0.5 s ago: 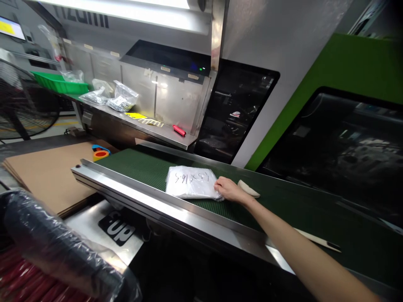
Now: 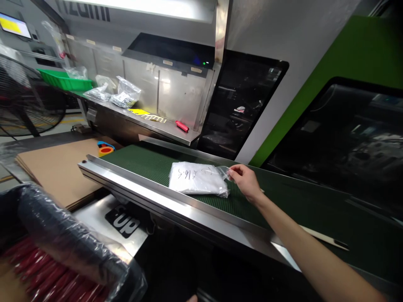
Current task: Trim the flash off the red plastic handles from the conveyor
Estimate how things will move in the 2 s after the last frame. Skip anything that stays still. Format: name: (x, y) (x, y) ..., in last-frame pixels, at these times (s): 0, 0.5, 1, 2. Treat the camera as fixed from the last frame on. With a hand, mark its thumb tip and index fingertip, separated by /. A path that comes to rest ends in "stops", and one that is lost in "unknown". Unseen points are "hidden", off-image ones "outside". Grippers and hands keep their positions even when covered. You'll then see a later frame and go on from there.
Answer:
small clear plastic bag: (220, 172) outside outside outside
right hand: (227, 169)/(228, 172) outside outside outside

